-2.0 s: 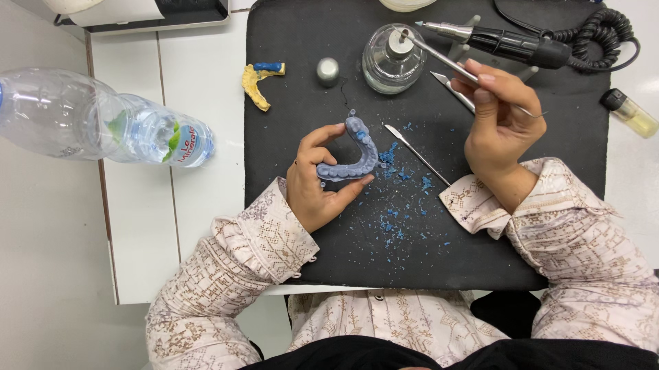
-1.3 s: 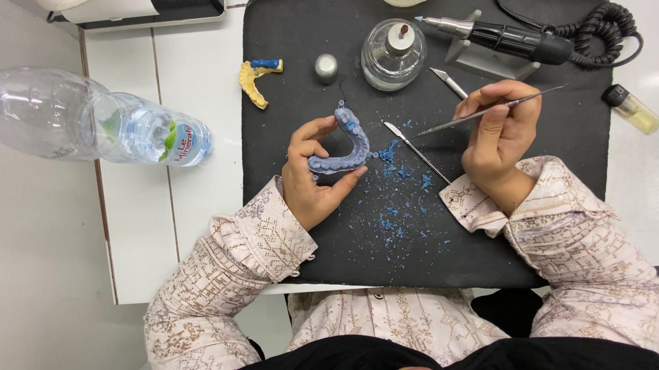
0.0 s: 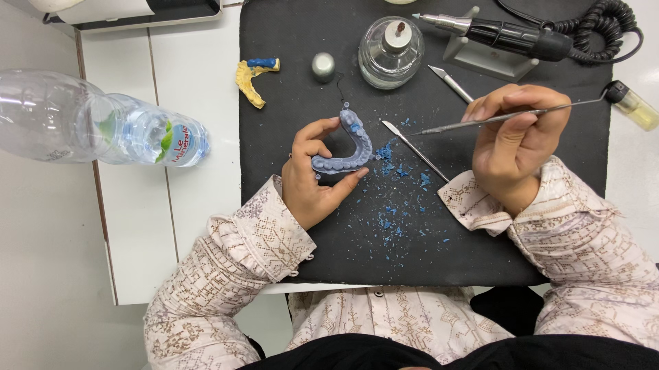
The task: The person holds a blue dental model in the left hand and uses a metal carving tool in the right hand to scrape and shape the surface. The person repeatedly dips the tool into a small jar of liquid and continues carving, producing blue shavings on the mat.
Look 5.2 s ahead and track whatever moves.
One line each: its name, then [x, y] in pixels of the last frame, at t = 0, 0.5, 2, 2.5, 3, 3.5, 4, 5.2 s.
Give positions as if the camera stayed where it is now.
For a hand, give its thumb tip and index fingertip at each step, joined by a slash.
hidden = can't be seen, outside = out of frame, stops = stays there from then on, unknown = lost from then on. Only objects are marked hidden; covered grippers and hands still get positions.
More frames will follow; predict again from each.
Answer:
double-ended metal carving tool: [505, 117] [501, 121] [481, 94] [454, 166] [452, 166] [453, 166] [455, 168] [458, 95]
right hand: [521, 113]/[515, 98] [527, 119]/[523, 105] [504, 110]/[503, 102] [470, 164]/[472, 168] [468, 164]/[469, 166] [471, 166]/[471, 168] [471, 165]/[472, 169] [469, 111]/[472, 105]

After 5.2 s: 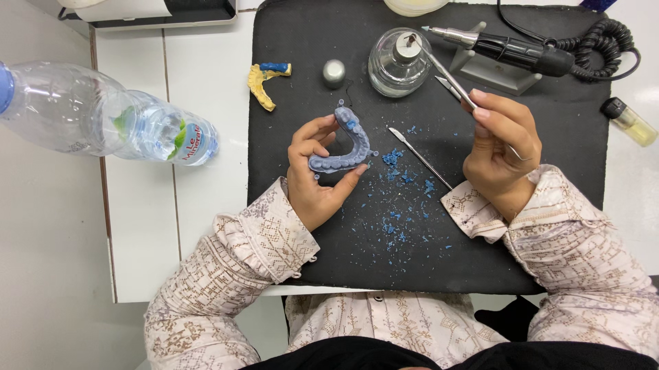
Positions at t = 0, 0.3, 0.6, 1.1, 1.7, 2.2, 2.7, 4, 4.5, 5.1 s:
blue dental model: [359, 151] [358, 153] [359, 154] [360, 156] [361, 156] [365, 157] [366, 156] [392, 185] stops
double-ended metal carving tool: [467, 101] [468, 100] [467, 101] [468, 102] [488, 117] [480, 143] [475, 147] [510, 146] stops
right hand: [477, 117]/[480, 111] [476, 117]/[479, 110] [475, 118]/[477, 111] [475, 118]/[478, 111] [517, 118]/[513, 106] [493, 135]/[493, 122] [488, 141]/[487, 130] [553, 137]/[541, 131] [546, 138]/[535, 132] [546, 137]/[534, 131]

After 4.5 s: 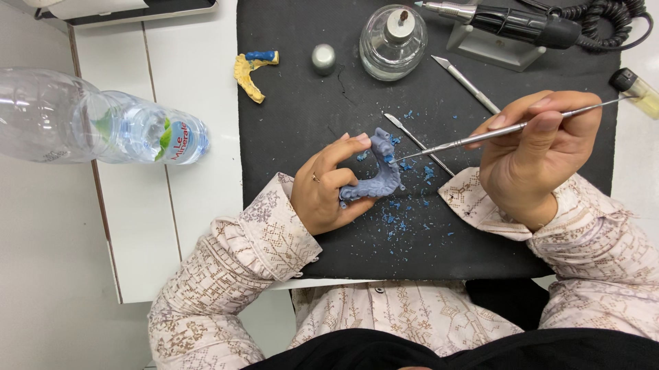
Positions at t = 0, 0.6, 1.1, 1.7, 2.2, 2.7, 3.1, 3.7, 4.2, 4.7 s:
blue dental model: [387, 178] [387, 178] [387, 177] [387, 177] [387, 177] [387, 177] [388, 176] [381, 166] stops
double-ended metal carving tool: [507, 129] [505, 129] [505, 128] [505, 128] [504, 128] [503, 129] [526, 108] [491, 61] [489, 63] [476, 46]
left hand: [381, 196]/[353, 175] [380, 196]/[353, 175] [380, 196]/[353, 175] [381, 196]/[354, 175] [380, 196]/[353, 175] [379, 198]/[353, 176] [378, 194]/[350, 173] [378, 184]/[344, 161] stops
right hand: [550, 119]/[537, 113] [549, 119]/[537, 112] [548, 116]/[534, 110] [547, 118]/[535, 112] [547, 117]/[534, 111] [548, 117]/[534, 111] [588, 101]/[570, 93] [516, 81]/[516, 67] [507, 83]/[507, 66] [499, 62]/[495, 46]

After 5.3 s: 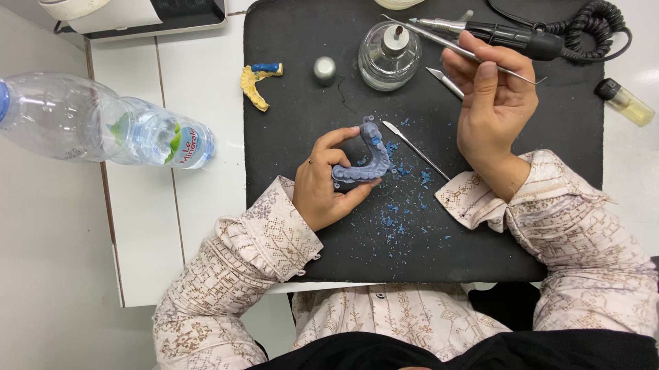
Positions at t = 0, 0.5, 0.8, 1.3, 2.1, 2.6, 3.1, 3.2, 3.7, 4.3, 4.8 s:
double-ended metal carving tool: [460, 50] [460, 45] [458, 40] [459, 38] [485, 42] [485, 68] [462, 95] [457, 94] [452, 94] [457, 91] [495, 120]
right hand: [486, 65]/[482, 49] [494, 56]/[485, 44] [500, 50]/[489, 39] [503, 47]/[489, 40] [533, 46]/[520, 51] [542, 49]/[521, 69] [479, 64]/[476, 78] [475, 64]/[471, 78] [469, 62]/[468, 76] [489, 54]/[480, 74] [554, 108]/[533, 107]

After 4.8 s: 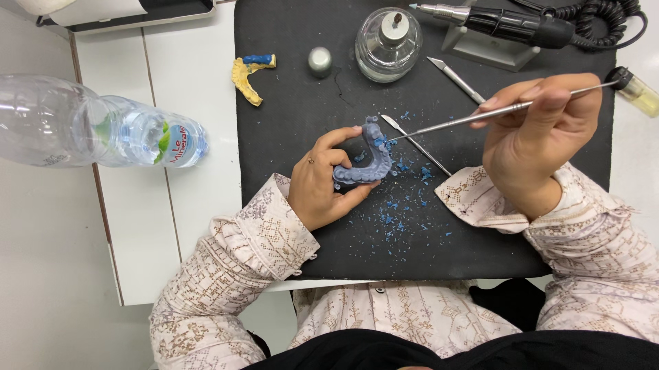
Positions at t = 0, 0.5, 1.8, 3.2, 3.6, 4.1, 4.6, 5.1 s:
blue dental model: [380, 164] [380, 165] [378, 163] [355, 145] stops
double-ended metal carving tool: [497, 112] [489, 120] [512, 62] [487, 89] [564, 69] [538, 78] [564, 70] [540, 58]
left hand: [375, 183]/[344, 159] [376, 184]/[345, 159] [376, 182]/[344, 156] [359, 159]/[324, 138] stops
right hand: [559, 99]/[537, 97] [540, 118]/[524, 103] [565, 76]/[550, 65] [500, 79]/[500, 47] [585, 57]/[595, 18] [557, 67]/[560, 36] [580, 61]/[578, 36] [578, 51]/[572, 44]

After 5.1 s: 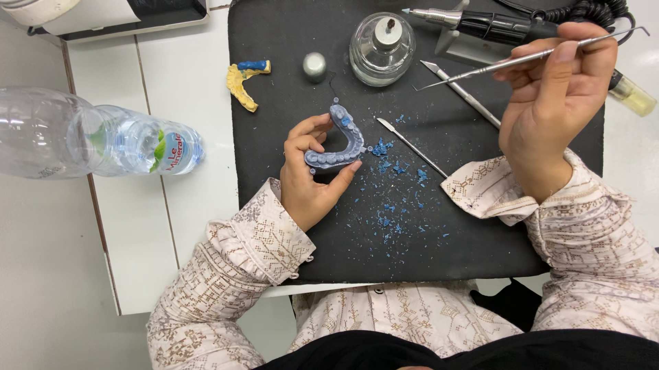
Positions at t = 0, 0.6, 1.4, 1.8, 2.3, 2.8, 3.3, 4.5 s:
blue dental model: [353, 149] [364, 155] [373, 169] [373, 169] [373, 168] [374, 166] [375, 166] [368, 159]
double-ended metal carving tool: [530, 58] [488, 72] [455, 97] [454, 97] [481, 36] [470, 31] [469, 31] [446, 108]
left hand: [355, 163]/[320, 143] [364, 172]/[330, 150] [370, 188]/[336, 160] [370, 187]/[336, 160] [371, 186]/[337, 159] [372, 185]/[338, 158] [371, 185]/[338, 159] [367, 178]/[330, 155]
right hand: [567, 50]/[561, 43] [531, 59]/[517, 70] [494, 73]/[478, 80] [494, 72]/[478, 80] [531, 33]/[515, 40] [521, 28]/[505, 33] [518, 29]/[502, 34] [491, 91]/[479, 98]

